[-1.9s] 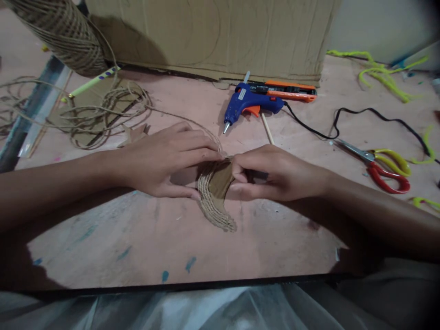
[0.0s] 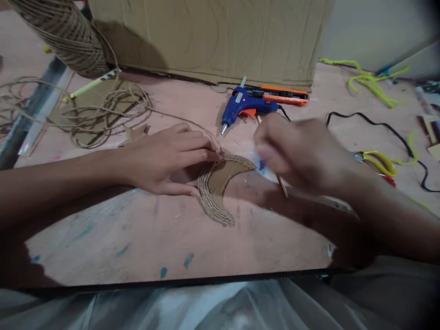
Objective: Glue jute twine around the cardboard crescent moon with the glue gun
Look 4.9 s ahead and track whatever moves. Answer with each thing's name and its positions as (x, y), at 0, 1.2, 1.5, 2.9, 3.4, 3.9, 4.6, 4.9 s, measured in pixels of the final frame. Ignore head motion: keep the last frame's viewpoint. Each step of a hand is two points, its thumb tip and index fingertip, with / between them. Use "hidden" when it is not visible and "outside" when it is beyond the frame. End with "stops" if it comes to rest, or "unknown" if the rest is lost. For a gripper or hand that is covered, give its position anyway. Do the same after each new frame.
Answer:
cardboard crescent moon with twine edging: (217, 185) (199, 196) (202, 202) (214, 188) stops
blue hot glue gun: (245, 104) (286, 108) (262, 155) (267, 160) (261, 160) (259, 155) (259, 151) (265, 181)
jute twine strand: (195, 125) (176, 132) (206, 143) (207, 134) stops
left hand: (201, 196)/(218, 164) (205, 171)/(199, 183) (204, 174)/(189, 179) (204, 181)/(206, 175) (205, 183)/(202, 176) (205, 181)/(203, 178) stops

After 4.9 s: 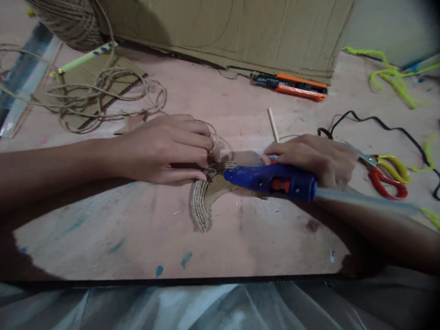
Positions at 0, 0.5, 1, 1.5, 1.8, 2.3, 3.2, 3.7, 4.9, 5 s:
blue hot glue gun: (274, 182) (274, 206) (265, 203) (264, 203) (266, 203) stops
right hand: (254, 167)/(258, 161) (267, 187)/(262, 185) (262, 179)/(265, 186) (262, 179)/(265, 187) (264, 180)/(267, 189) (261, 179)/(268, 189) (262, 179)/(269, 189) (261, 179)/(270, 190) (264, 178)/(271, 189) (265, 179)/(271, 189)

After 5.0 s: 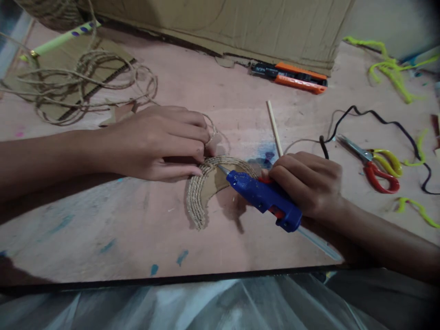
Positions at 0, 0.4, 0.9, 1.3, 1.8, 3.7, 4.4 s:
cardboard crescent moon with twine edging: (211, 178) (212, 177) (211, 177) (212, 177) (212, 176) (218, 179) (220, 188)
blue hot glue gun: (266, 197) (268, 197) (270, 197) (271, 196) (273, 196) hidden (264, 59)
jute twine strand: (208, 119) (209, 119) (208, 119) (208, 119) (208, 119) (208, 122) (204, 138)
left hand: (204, 174)/(200, 166) (203, 172)/(199, 166) (205, 173)/(198, 166) (204, 173)/(197, 166) (205, 173)/(199, 166) (200, 174)/(197, 167) (195, 192)/(189, 183)
right hand: (263, 174)/(269, 185) (264, 173)/(271, 186) (263, 174)/(274, 188) (265, 173)/(275, 188) (267, 177)/(279, 191) unknown

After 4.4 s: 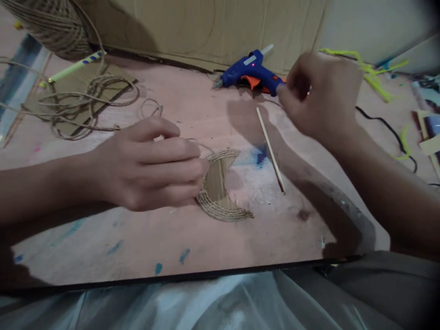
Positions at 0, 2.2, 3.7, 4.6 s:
cardboard crescent moon with twine edging: (217, 188) (218, 168) (213, 177) (214, 191)
thin wooden stick: (271, 150) hidden (285, 169) (293, 178)
jute twine strand: (199, 144) (204, 160) (199, 171) (154, 126)
left hand: (194, 192)/(188, 185) (207, 164)/(194, 151) (196, 168)/(188, 171) (195, 188)/(185, 187)

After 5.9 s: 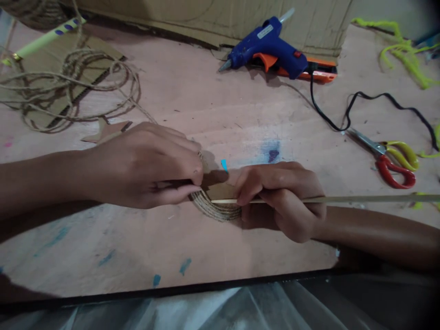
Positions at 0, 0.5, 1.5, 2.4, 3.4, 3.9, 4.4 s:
thin wooden stick: (306, 200) (305, 196) (301, 202) (312, 199) (318, 191) (331, 158) (337, 172)
jute twine strand: (146, 114) (145, 114) (139, 113) (141, 114) (142, 115) (140, 115) (132, 108)
left hand: (197, 184)/(194, 189) (196, 185)/(195, 192) (204, 182)/(189, 190) (200, 184)/(193, 190) (197, 185)/(197, 191) (197, 184)/(192, 192) (203, 168)/(201, 176)
right hand: (252, 192)/(247, 217) (249, 188)/(243, 212) (250, 188)/(236, 209) (255, 189)/(250, 217) (261, 188)/(264, 214) (343, 159)/(274, 175) (343, 109)/(328, 98)

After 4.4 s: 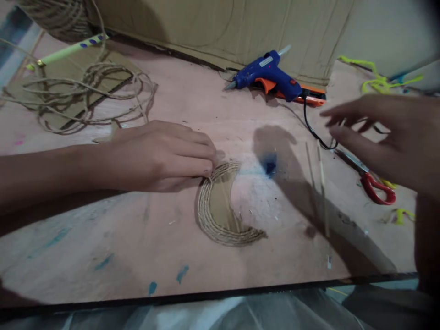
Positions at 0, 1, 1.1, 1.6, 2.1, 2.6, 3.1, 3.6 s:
cardboard crescent moon with twine edging: (218, 208) (210, 208) (210, 209) stops
blue hot glue gun: (265, 73) (350, 60) (344, 116) (272, 205) (257, 213) stops
left hand: (205, 176)/(202, 183) (200, 188)/(197, 184) stops
right hand: (331, 131)/(319, 120) (286, 98)/(310, 94) (296, 126)/(320, 116) (269, 196)/(261, 184) (254, 191)/(254, 192) (256, 193)/(255, 192) (255, 193)/(255, 198) (251, 192)/(251, 194)

